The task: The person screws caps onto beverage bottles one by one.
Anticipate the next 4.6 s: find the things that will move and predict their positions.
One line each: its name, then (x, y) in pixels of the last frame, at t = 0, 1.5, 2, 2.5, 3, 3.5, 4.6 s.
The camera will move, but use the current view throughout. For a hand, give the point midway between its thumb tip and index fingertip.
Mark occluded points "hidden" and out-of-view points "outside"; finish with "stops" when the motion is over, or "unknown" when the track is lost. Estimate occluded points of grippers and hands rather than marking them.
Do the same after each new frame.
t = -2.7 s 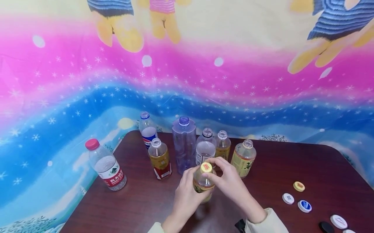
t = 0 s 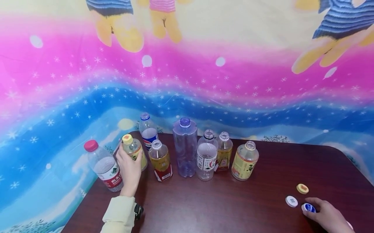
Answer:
blue-label Pepsi bottle: (149, 134) (149, 134) (149, 134) (149, 134) (150, 134) (143, 123) (150, 140)
white cap with blue logo: (309, 208) hidden (305, 201) (304, 199) (302, 200) (301, 199) (293, 189)
left hand: (131, 148) (129, 143) (142, 126) (146, 123) (149, 125) (141, 112) (143, 122)

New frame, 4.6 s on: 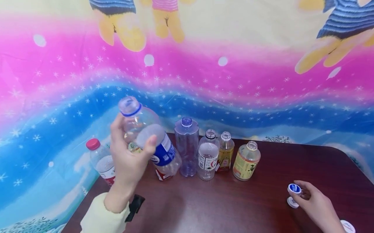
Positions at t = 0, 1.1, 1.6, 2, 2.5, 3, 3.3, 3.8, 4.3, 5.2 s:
blue-label Pepsi bottle: (152, 140) (214, 179) stops
white cap with blue logo: (295, 190) (254, 165) (241, 160) (226, 157) (218, 159) stops
left hand: (145, 121) (218, 171) (219, 170) (219, 172) stops
right hand: (295, 188) (254, 164) (240, 160) (226, 156) (217, 158) (217, 159) (217, 160) (219, 160) (216, 160) (216, 160)

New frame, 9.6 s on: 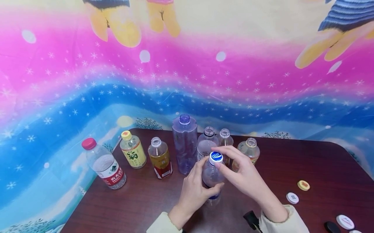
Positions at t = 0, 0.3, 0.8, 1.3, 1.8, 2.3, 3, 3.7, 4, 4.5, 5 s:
blue-label Pepsi bottle: (213, 179) (213, 180) (213, 179) (214, 179) (213, 180) (210, 181) (164, 178) (130, 172) (130, 168) (128, 165) (127, 164)
white cap with blue logo: (216, 158) (216, 158) (216, 157) (216, 157) (216, 158) (213, 158) (156, 154) (115, 151) (117, 148) (116, 144) (115, 143)
left hand: (218, 171) (218, 171) (218, 171) (218, 171) (218, 171) (213, 174) (162, 171) (123, 165) (123, 162) (123, 159) (122, 158)
right hand: (215, 157) (216, 157) (215, 157) (215, 157) (216, 157) (214, 157) (270, 156) (296, 187) (292, 192) (292, 197) (292, 198)

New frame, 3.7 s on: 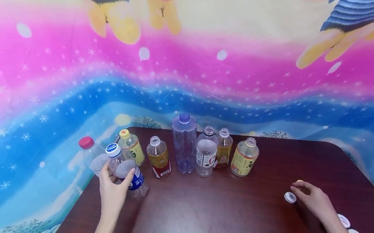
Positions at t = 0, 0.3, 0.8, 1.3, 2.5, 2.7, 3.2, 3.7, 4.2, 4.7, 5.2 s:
blue-label Pepsi bottle: (128, 172) (128, 167) (126, 165) stops
white cap with blue logo: (113, 150) (115, 147) (114, 143) stops
bottle with gold and red label: (158, 158) (158, 158) (158, 158) (158, 158) (158, 158) (158, 158) (158, 158) (159, 159) (158, 159) (162, 167) (188, 176)
small white cap with QR code: (290, 197) (290, 197) (290, 197) (290, 197) (294, 193) (294, 191) (282, 187) (277, 186) (275, 182) (275, 179) (266, 168)
left hand: (121, 165) (121, 162) (121, 158) (120, 157) (110, 164) (124, 167) (156, 155) (156, 152) (156, 153) (160, 158) (188, 169)
right hand: (294, 186) (291, 191) (290, 197) (290, 198) (294, 194) (293, 191) (280, 185) (276, 185) (274, 181) (273, 177) (264, 166)

